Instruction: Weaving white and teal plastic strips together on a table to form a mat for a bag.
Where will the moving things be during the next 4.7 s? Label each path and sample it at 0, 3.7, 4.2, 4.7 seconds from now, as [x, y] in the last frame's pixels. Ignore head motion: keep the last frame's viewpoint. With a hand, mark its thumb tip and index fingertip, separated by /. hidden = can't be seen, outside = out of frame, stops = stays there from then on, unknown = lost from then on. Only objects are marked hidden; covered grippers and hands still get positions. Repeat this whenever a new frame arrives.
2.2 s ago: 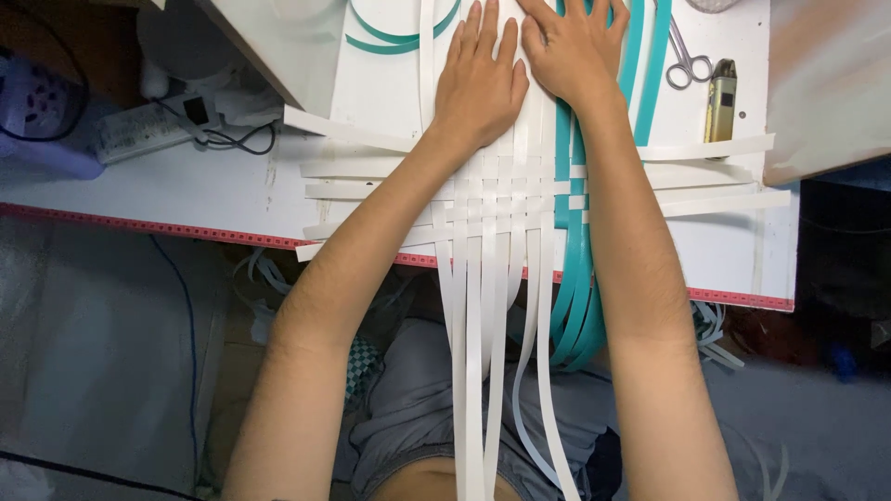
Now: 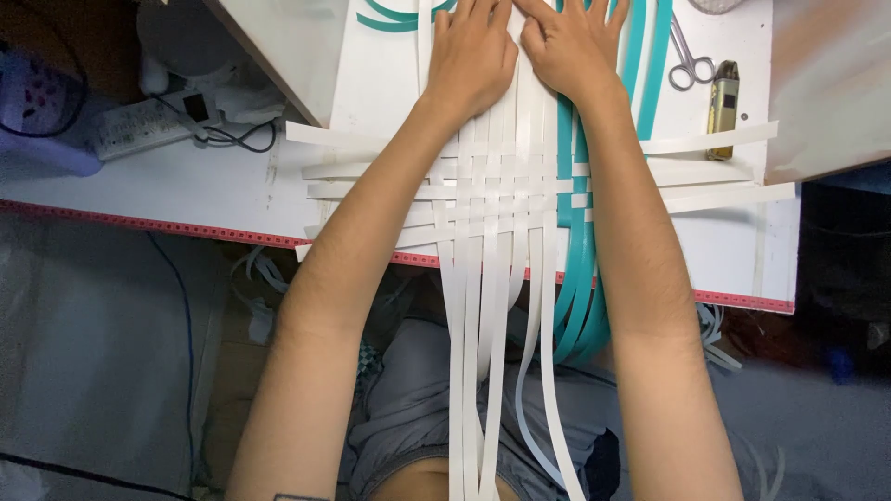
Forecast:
woven mat of white and teal strips: [507, 192] [504, 191] [517, 193] [535, 196]
teal plastic strip: [397, 19] [439, 4] [473, 11] [542, 26]
left hand: [502, 36]/outside [395, 42]/outside unknown

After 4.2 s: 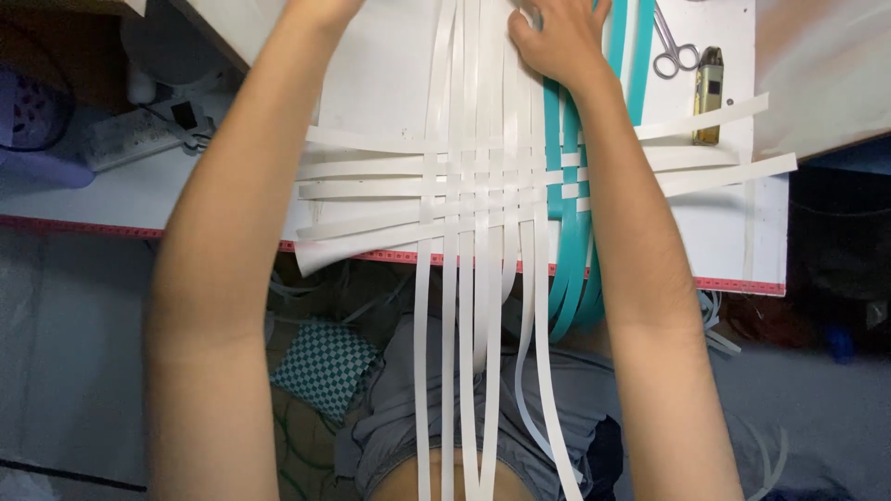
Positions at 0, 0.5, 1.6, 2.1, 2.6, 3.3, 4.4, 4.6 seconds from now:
teal plastic strip: [452, 9] [512, 21] [839, 391] outside [699, 444] [716, 331] [654, 289] [665, 259]

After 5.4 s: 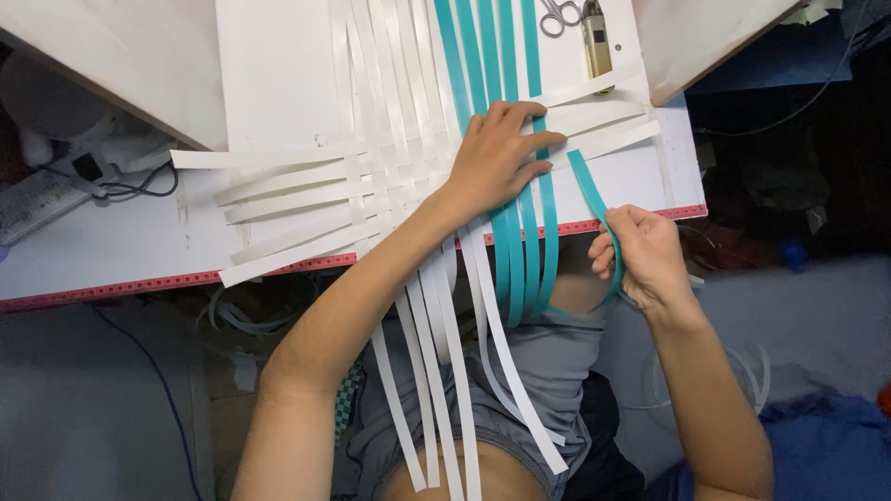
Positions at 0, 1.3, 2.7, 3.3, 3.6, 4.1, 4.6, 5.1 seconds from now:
teal plastic strip: [610, 234] [625, 200] [712, 150] [724, 96] [734, 84] [728, 71] [760, 111] [630, 200]
left hand: [545, 163]/[556, 143] [549, 159]/[559, 134] [550, 166]/[558, 140] [550, 161]/[550, 123] [549, 163]/[546, 115] [549, 162]/[549, 123] [540, 155]/[538, 122] [541, 153]/[530, 133]
right hand: [607, 211]/[602, 228] [628, 194]/[611, 185] [610, 191]/[603, 159] [603, 206]/[596, 160] [603, 196]/[586, 144] [592, 161]/[591, 131] [636, 234]/[664, 191] [661, 242]/[644, 194]

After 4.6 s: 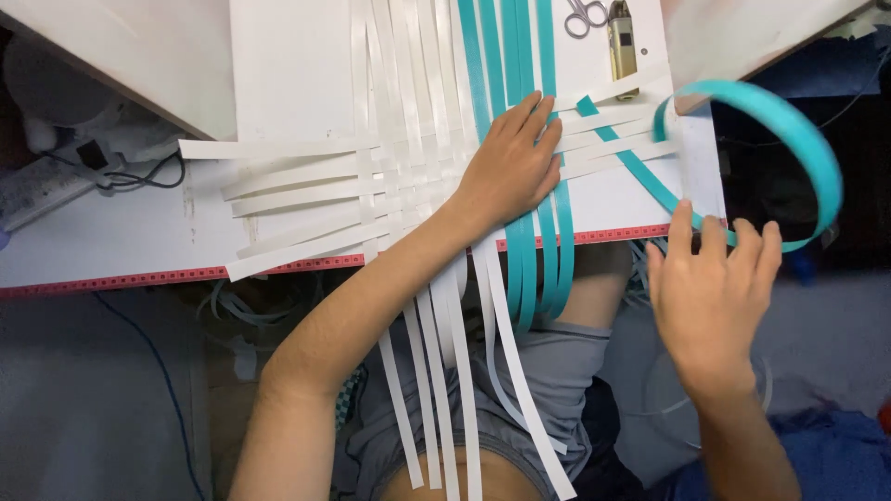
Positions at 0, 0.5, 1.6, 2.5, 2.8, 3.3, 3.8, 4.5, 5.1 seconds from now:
teal plastic strip: [794, 125] [648, 209] [643, 199] [642, 225] [616, 211] [591, 189] [597, 255] [592, 235] [595, 236]
left hand: [558, 158]/[557, 124] [559, 157]/[548, 135] [564, 163]/[561, 109] [562, 161]/[558, 108] [563, 160]/[561, 108] [565, 163]/[573, 116] [564, 163]/[567, 108] [564, 160]/[579, 123] [563, 161]/[577, 123]
right hand: [653, 245]/[686, 203] [678, 254]/[663, 203] [661, 212]/[638, 178] [662, 285]/[649, 230] [648, 256]/[629, 213] [618, 221]/[603, 196] [604, 310]/[584, 328] [588, 256]/[591, 274] [589, 281]/[598, 318]

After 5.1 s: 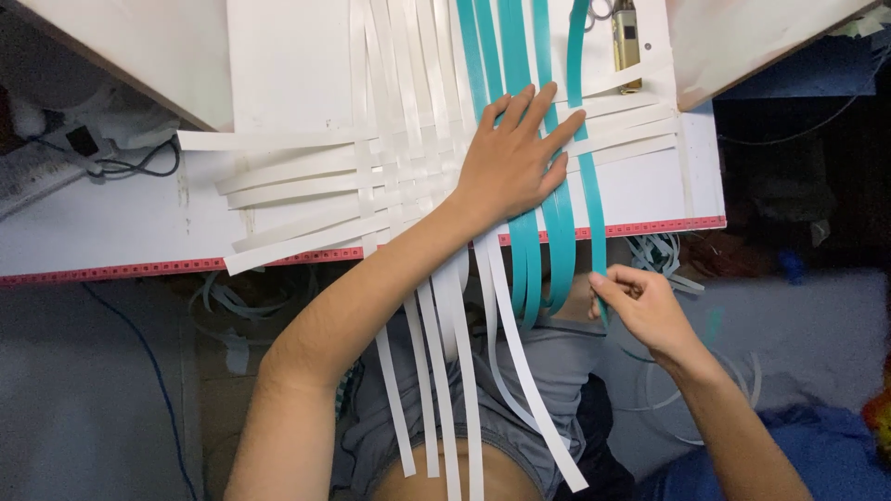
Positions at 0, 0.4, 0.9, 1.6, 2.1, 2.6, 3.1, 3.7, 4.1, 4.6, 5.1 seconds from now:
woven mat of white and teal strips: [451, 159] [451, 154] [451, 154] [439, 153] [436, 150] [429, 149] [428, 150] [427, 148] [423, 148] [430, 149] [431, 147]
teal plastic strip: [597, 230] [586, 226] [582, 220] [572, 225] [567, 221] [552, 220] stops
left hand: [567, 154]/[582, 115] [566, 153]/[574, 125] [577, 174]/[579, 120] [566, 186]/[572, 125] [560, 185]/[569, 125] [549, 189]/[558, 129] [541, 190]/[552, 128] [531, 191]/[542, 128] [526, 193]/[537, 129] [366, 176]/[371, 155] [356, 220]/[343, 138]
right hand: [590, 275]/[597, 312] [580, 256]/[591, 291] [591, 159]/[599, 94] [580, 153]/[598, 98] [570, 130]/[583, 105] [567, 133]/[577, 81] stops

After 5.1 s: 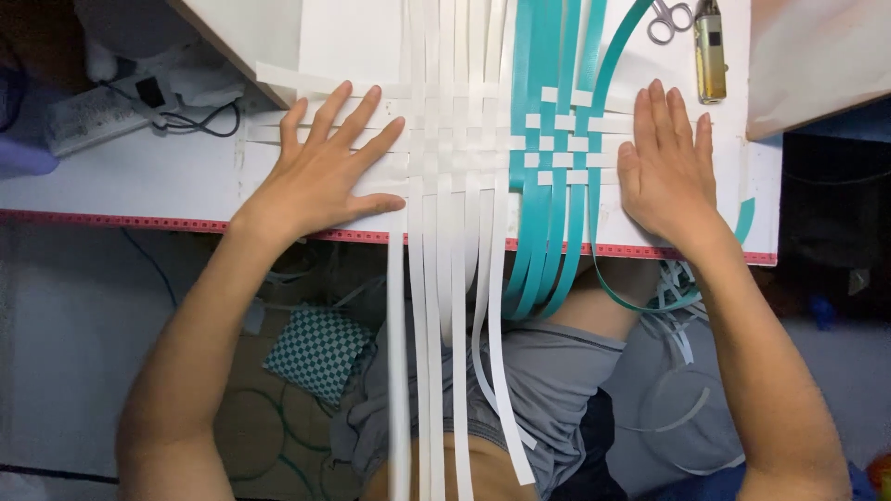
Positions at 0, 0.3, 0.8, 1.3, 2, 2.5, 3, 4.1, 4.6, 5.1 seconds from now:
left hand: [401, 206]/[399, 122] [431, 170]/[414, 125] [608, 209]/[618, 114] [600, 204]/[595, 101] [584, 195]/[592, 105] [582, 194]/[597, 105] [594, 204]/[606, 104] [616, 87]/[611, 55] [617, 24]/outside [666, 59]/outside

